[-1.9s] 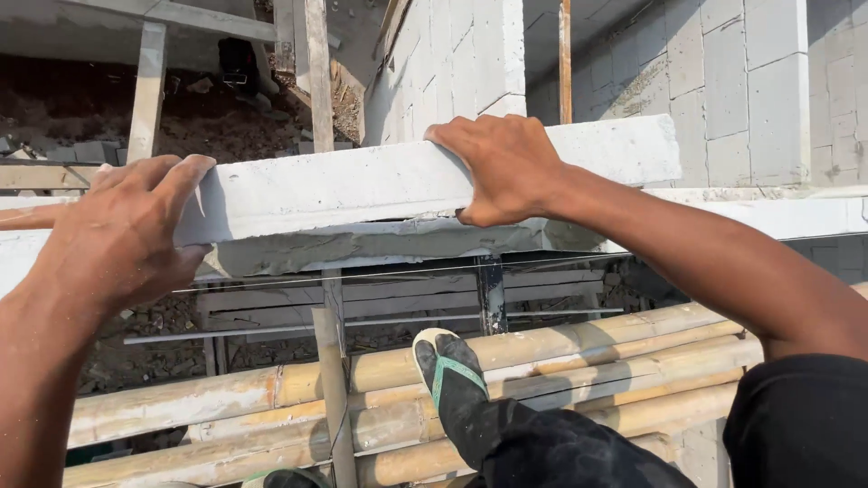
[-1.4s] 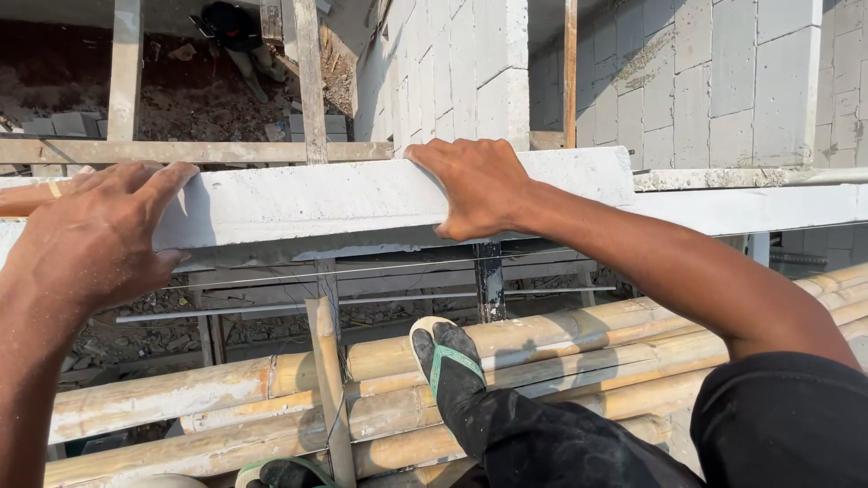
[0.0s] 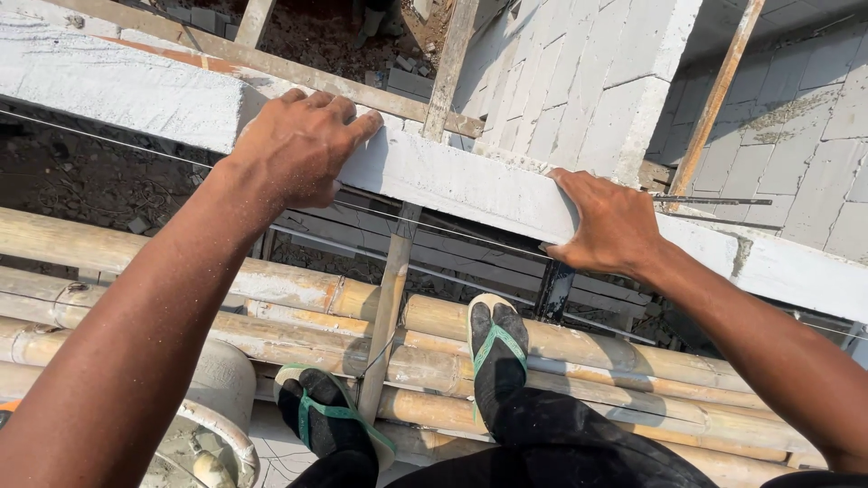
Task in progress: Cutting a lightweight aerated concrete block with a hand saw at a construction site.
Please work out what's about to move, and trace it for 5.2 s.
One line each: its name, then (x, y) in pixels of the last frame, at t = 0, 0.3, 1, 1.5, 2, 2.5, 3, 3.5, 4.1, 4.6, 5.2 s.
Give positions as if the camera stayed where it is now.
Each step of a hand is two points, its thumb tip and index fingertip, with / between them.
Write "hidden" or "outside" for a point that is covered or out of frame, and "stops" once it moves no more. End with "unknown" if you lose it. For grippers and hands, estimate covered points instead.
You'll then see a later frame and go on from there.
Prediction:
white aerated concrete block: (488, 190) (487, 183) (469, 180) (483, 186) (505, 198) (521, 192) (525, 188) (546, 191) stops
white mortar bucket: (203, 420) (203, 420) (203, 420) (203, 420) (203, 420) (203, 420) (203, 420) (203, 420) (203, 420) (203, 420) (228, 462)
left hand: (323, 176)/(374, 119) (326, 169)/(375, 112) (327, 185)/(372, 117) (324, 188)/(374, 118) (324, 220)/(347, 121) (313, 208)/(350, 125) (317, 175)/(355, 105) (327, 158)/(376, 104) (254, 243)/(237, 158) outside outside
right hand: (553, 250)/(560, 174) (554, 244)/(562, 169) (551, 248)/(556, 170) (613, 245)/(622, 165) (735, 295)/(759, 202) (712, 262)/(725, 186) (698, 265)/(711, 192) (708, 260)/(725, 190) (694, 272)/(746, 202) (393, 447)/(337, 465) outside

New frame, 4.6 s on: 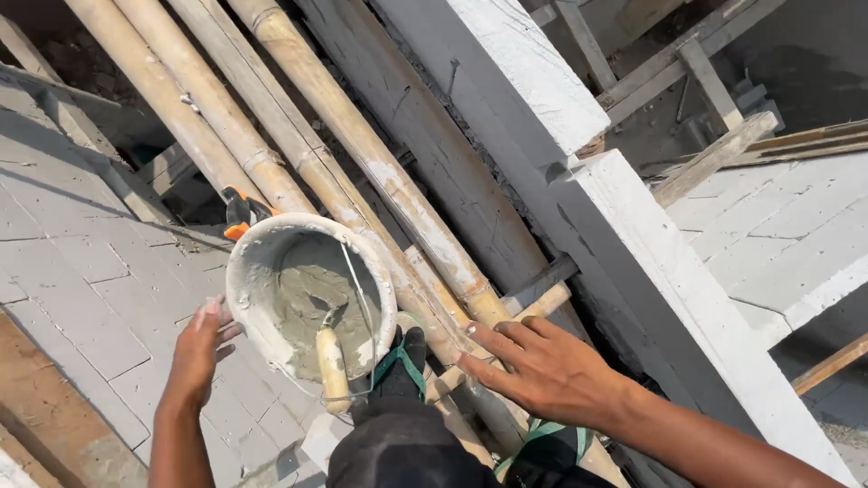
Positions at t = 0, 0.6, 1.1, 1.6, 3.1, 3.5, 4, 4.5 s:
white mortar bucket: (312, 296) (320, 298) (353, 281) (363, 247) (333, 210) (351, 203) (372, 174) (360, 171)
wooden-handled trowel: (330, 346) (330, 346) (355, 320) (394, 265) (430, 230) (509, 217) (413, 127) (397, 167)
left hand: (205, 305)/(201, 305) (251, 329)/(259, 321) (310, 301)/(290, 278) (331, 180)/(334, 175) (235, 223)/(263, 225) (265, 202)/(286, 205) (309, 137)/(323, 142) (303, 138)/(315, 139)
right hand: (503, 370)/(467, 349) (365, 403)/(338, 388) (388, 361)/(395, 323) (413, 288)/(425, 295) (474, 259)/(458, 263) (519, 257)/(528, 242) (455, 179)/(446, 149) (440, 202)/(447, 180)

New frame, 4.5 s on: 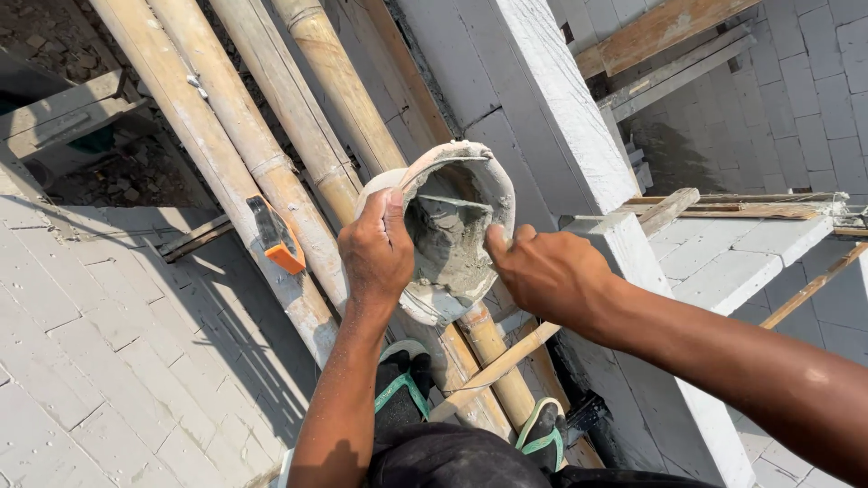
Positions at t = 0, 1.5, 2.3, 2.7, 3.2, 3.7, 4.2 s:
white mortar bucket: (445, 233) (435, 230) (434, 233) (438, 234) (437, 235) (402, 229) (396, 228)
wooden-handled trowel: (475, 228) (515, 269) (480, 250) (432, 264) (479, 295) (467, 260) (525, 295)
left hand: (389, 193)/(393, 189) (351, 192)/(361, 202) (352, 186)/(361, 203) (380, 183)/(385, 192) (365, 222)/(372, 219) (298, 204)/(304, 209) (295, 211)/(304, 214)
right hand: (519, 270)/(516, 242) (504, 293)/(513, 286) (492, 305)/(486, 281) (473, 298)/(473, 275) (478, 282)/(489, 308) (521, 311)/(511, 279) (538, 346)/(534, 327)

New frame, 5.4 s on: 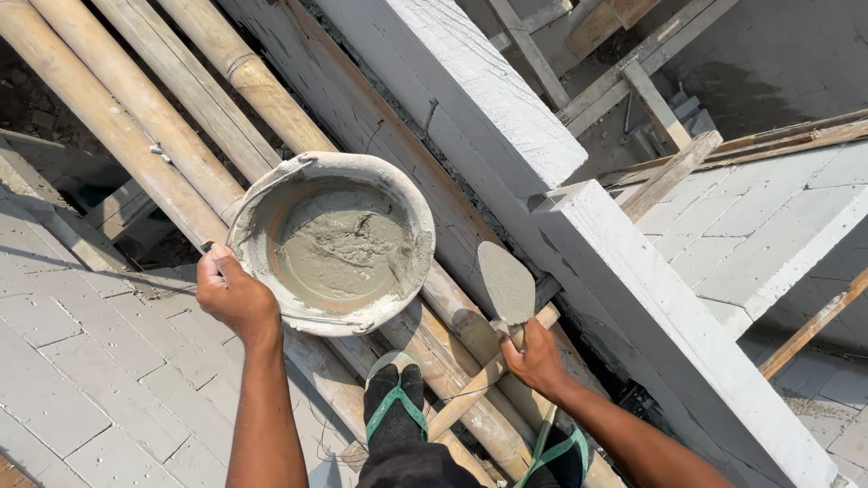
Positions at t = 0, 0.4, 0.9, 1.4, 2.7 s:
wooden-handled trowel: (510, 309) (454, 292) (447, 322) (465, 275) (450, 281)
left hand: (216, 247)/(234, 251) (214, 245)/(232, 254) (215, 238)/(233, 248) (246, 230)/(252, 229) (213, 226)/(226, 231)
right hand: (495, 334)/(498, 312) (455, 330)/(468, 306) (465, 343)/(466, 312) (497, 316)/(497, 285) (461, 324)/(477, 302)

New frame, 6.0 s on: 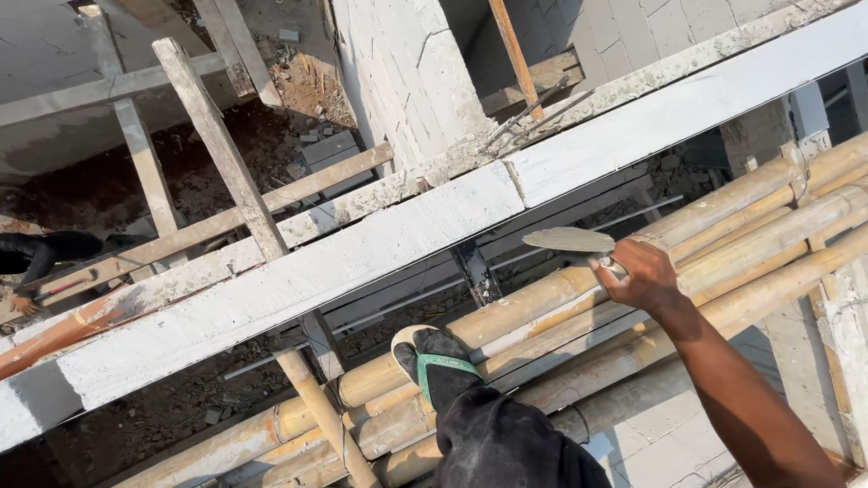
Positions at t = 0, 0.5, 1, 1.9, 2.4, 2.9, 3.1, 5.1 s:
wooden-handled trowel: (590, 251) (539, 348) (283, 412) outside stops
right hand: (590, 261)/(605, 262) (520, 374)/(527, 360) outside outside (416, 277)/(399, 247) (142, 415)/(123, 369) (41, 441)/outside (119, 425)/(18, 409)

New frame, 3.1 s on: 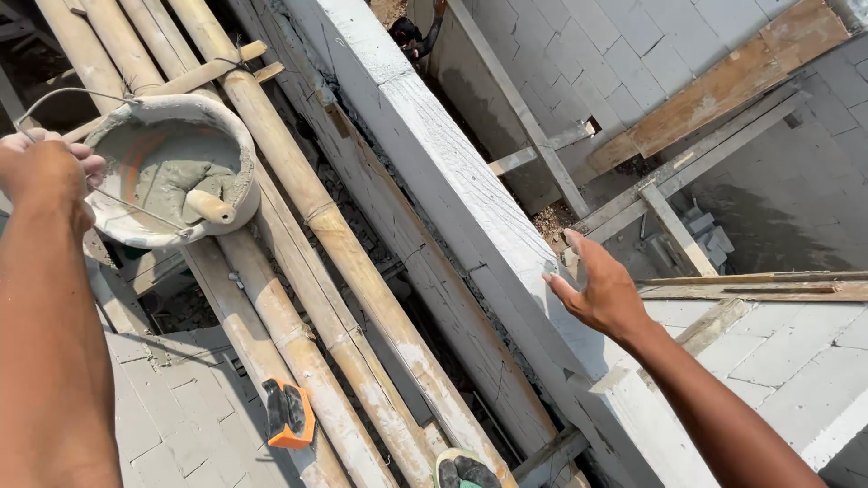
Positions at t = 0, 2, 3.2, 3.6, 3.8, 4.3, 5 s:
white concrete block with marked line: (481, 217) (481, 217) (481, 217) (469, 217) (501, 236) (592, 224) outside
white mortar bucket: (170, 169) (174, 189) stops
right hand: (554, 279)/(571, 235) (577, 337)/(579, 255) (506, 253)/(548, 190) (475, 242)/(507, 174) (499, 249)/(526, 207) (626, 277)/(635, 188) (257, 434)/(296, 376)

